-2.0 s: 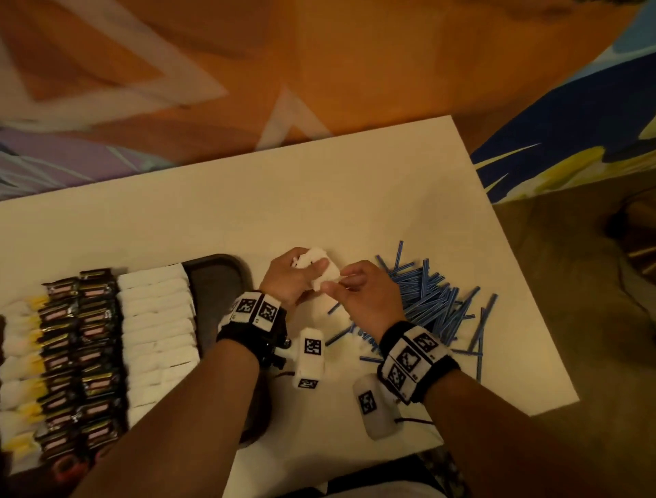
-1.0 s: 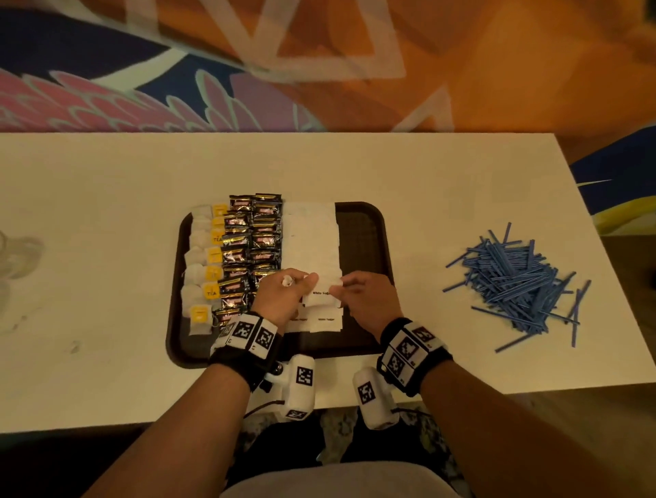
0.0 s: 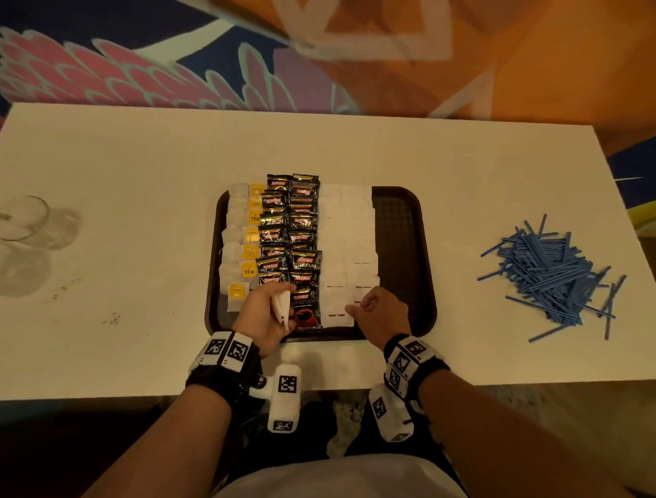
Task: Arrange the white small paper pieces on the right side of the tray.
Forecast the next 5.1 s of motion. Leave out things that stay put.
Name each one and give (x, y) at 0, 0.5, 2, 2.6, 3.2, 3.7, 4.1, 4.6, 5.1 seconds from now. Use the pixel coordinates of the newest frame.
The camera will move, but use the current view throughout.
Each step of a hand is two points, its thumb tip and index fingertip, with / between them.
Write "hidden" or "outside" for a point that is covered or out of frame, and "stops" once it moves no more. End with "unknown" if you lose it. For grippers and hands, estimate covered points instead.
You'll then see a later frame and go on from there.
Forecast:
stack of white sugar packets: (282, 306) (300, 289) (311, 324) hidden hidden hidden (339, 291) (346, 310) hidden
white sugar packet: (336, 315) (336, 315) (336, 315) (336, 315) (343, 306) (344, 301) hidden hidden hidden
white sugar packet: hidden (333, 297) (366, 314) (361, 316) (361, 307) (362, 302) (367, 305) hidden hidden
white sugar packet: hidden hidden hidden hidden hidden hidden hidden (364, 293) (359, 313)
left hand: (292, 290)/(295, 290) (325, 284)/(326, 285) (310, 306)/(321, 307) (333, 314)/(338, 301) (333, 303)/(339, 289) (337, 299)/(340, 285) (337, 284)/(347, 276) (353, 291)/(347, 286) (336, 309)/(335, 313)
right hand: (346, 304)/(361, 307) (336, 296)/(345, 296) (367, 308)/(378, 305) (366, 312)/(355, 298) (368, 301)/(357, 288) (367, 292)/(358, 280) (355, 286)/(358, 281) (369, 284)/(376, 280) (366, 301)/(370, 300)

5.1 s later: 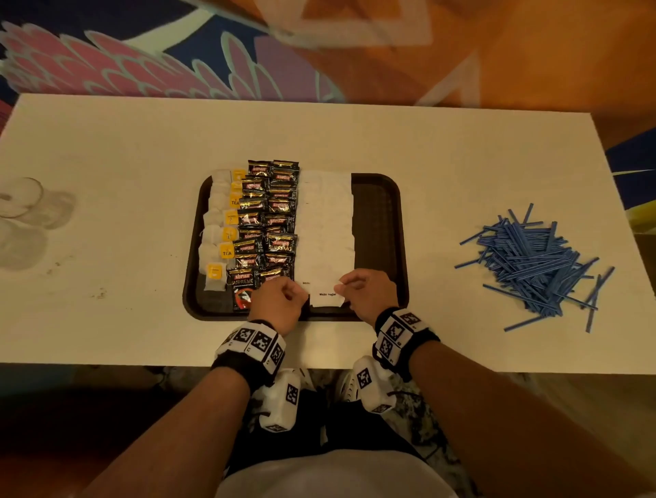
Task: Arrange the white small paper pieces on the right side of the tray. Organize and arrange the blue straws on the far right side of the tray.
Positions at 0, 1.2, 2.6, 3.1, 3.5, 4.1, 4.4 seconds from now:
bundle of blue straws: hidden hidden hidden hidden (499, 215) (541, 189) (571, 160)
left hand: (303, 290)/(303, 293) (271, 286)/(274, 289) (522, 262)/(539, 232) (507, 232)/(504, 216) (504, 220)/(500, 213) (542, 195)/(536, 213) (545, 188)/(560, 187)
right hand: (334, 283)/(338, 283) (321, 296)/(314, 286) (576, 279)/(570, 279) (557, 271)/(556, 270) (556, 267)/(553, 268) (621, 145)/(613, 134) (611, 123)/(589, 107)

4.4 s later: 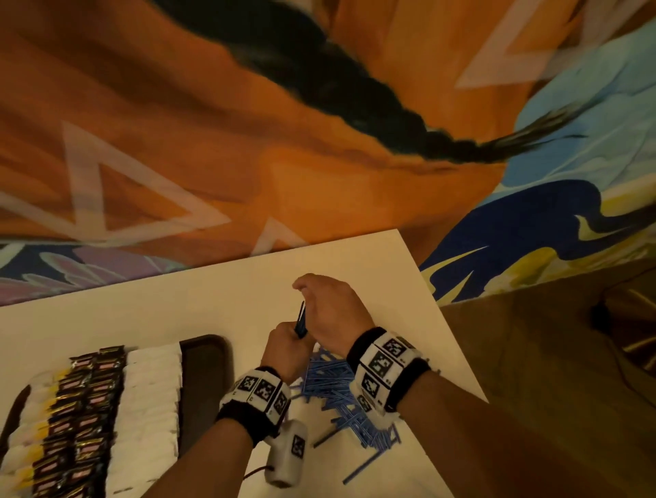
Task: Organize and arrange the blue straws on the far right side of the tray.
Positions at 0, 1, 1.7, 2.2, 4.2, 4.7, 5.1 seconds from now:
bundle of blue straws: (301, 320) (237, 296) (201, 338) (148, 342) (207, 352) (211, 358) (213, 373)
left hand: (310, 337)/(300, 345) (270, 274)/(257, 310) (212, 326)/(207, 322) (163, 303)/(169, 328) (216, 365)/(210, 374) (223, 364)/(205, 375) (338, 380)/(325, 346)
right hand: (306, 293)/(294, 280) (275, 284)/(245, 315) (213, 345)/(215, 310) (187, 344)/(196, 326) (314, 422)/(317, 432) (317, 424)/(320, 431) (353, 423)/(357, 432)

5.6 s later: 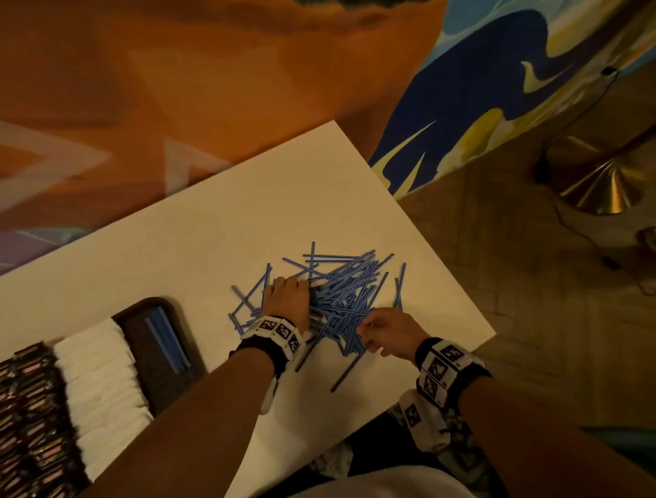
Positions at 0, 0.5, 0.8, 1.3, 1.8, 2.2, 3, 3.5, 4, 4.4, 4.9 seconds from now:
bundle of blue straws: hidden (291, 297) (273, 275) (217, 265) (211, 281) (192, 276) (213, 266) (200, 267) (178, 264) (155, 245) (50, 253)
left hand: (302, 310)/(303, 282) (284, 309)/(291, 293) (275, 279)/(280, 282) (212, 238)/(212, 247) (184, 245)/(193, 263) (145, 242)/(172, 262) (188, 227)/(215, 254) (160, 220)/(178, 251) (186, 221)/(197, 269) (151, 250)/(147, 265) (9, 271)/(19, 255)
right hand: (358, 329)/(360, 336) (336, 325)/(339, 333) (323, 325)/(325, 329) (275, 323)/(275, 327) (258, 331)/(265, 336) (282, 295)/(283, 322) (229, 269)/(230, 268) (255, 258)/(267, 293) (211, 233)/(200, 291) outside/(32, 168) (8, 277)/(4, 265)

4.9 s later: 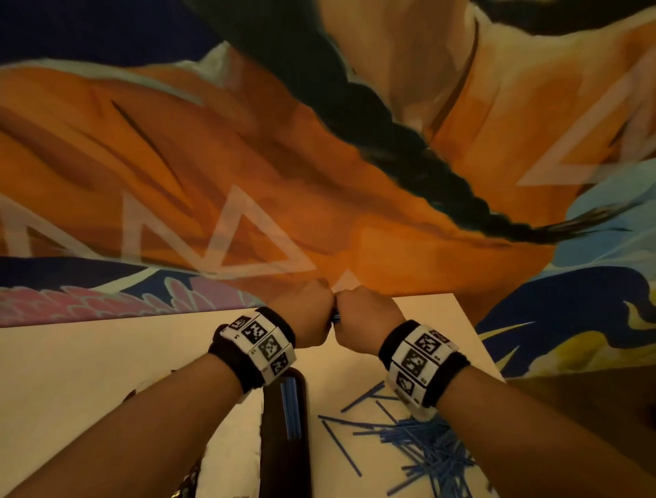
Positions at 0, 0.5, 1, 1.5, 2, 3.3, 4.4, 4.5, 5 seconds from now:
bundle of blue straws: (335, 313) (319, 301) (329, 306) (305, 341) (289, 439) (293, 464) stops
bundle of blue straws: hidden hidden hidden hidden hidden hidden (440, 420) (439, 412) (438, 399)
left hand: (326, 315)/(328, 309) (304, 272)/(307, 293) (316, 276)/(312, 301) (294, 319)/(301, 327) (296, 427)/(300, 428) (346, 436)/(335, 428) (430, 421)/(433, 410) (425, 421)/(434, 406) (432, 401)/(431, 398)
right hand: (338, 318)/(334, 311) (308, 310)/(309, 294) (330, 272)/(326, 277) (301, 371)/(300, 386) (289, 485)/(291, 482) outside (481, 482)/(478, 477) (480, 479)/(476, 473) (464, 469)/(459, 462)

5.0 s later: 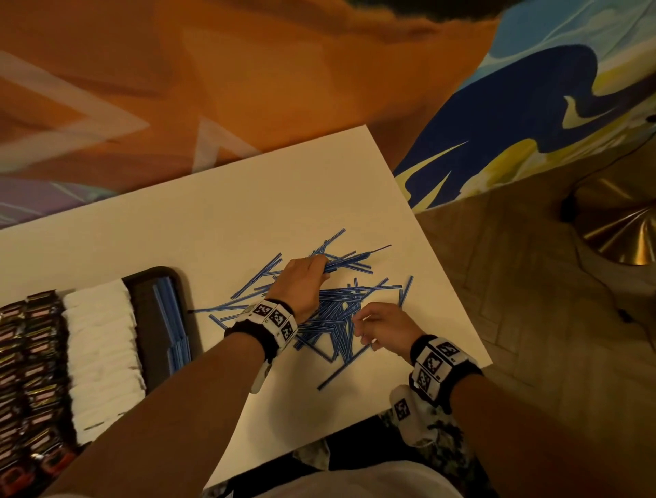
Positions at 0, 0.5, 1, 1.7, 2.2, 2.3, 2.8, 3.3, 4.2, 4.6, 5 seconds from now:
bundle of blue straws: (330, 266) (338, 255) (317, 230) (233, 201) (227, 213) (221, 216) (205, 233) (164, 253) (92, 231) (138, 226) (172, 236)
left hand: (322, 271)/(323, 266) (340, 262)/(332, 262) (322, 237)/(314, 254) (245, 154)/(237, 193) (254, 184)/(241, 223) (251, 193)/(240, 233) (223, 230)/(198, 263) (151, 259)/(144, 252) (83, 210)/(81, 228) (112, 184)/(122, 215) (155, 196)/(154, 233)
right hand: (358, 329)/(352, 324) (367, 199)/(350, 211) (313, 201)/(310, 190) (289, 234)/(271, 263) (273, 221)/(241, 260) (267, 218)/(233, 262) (127, 122)/(155, 153) (154, 267)/(162, 244) (74, 230)/(104, 218) (131, 146)/(123, 191) (158, 261)/(192, 258)

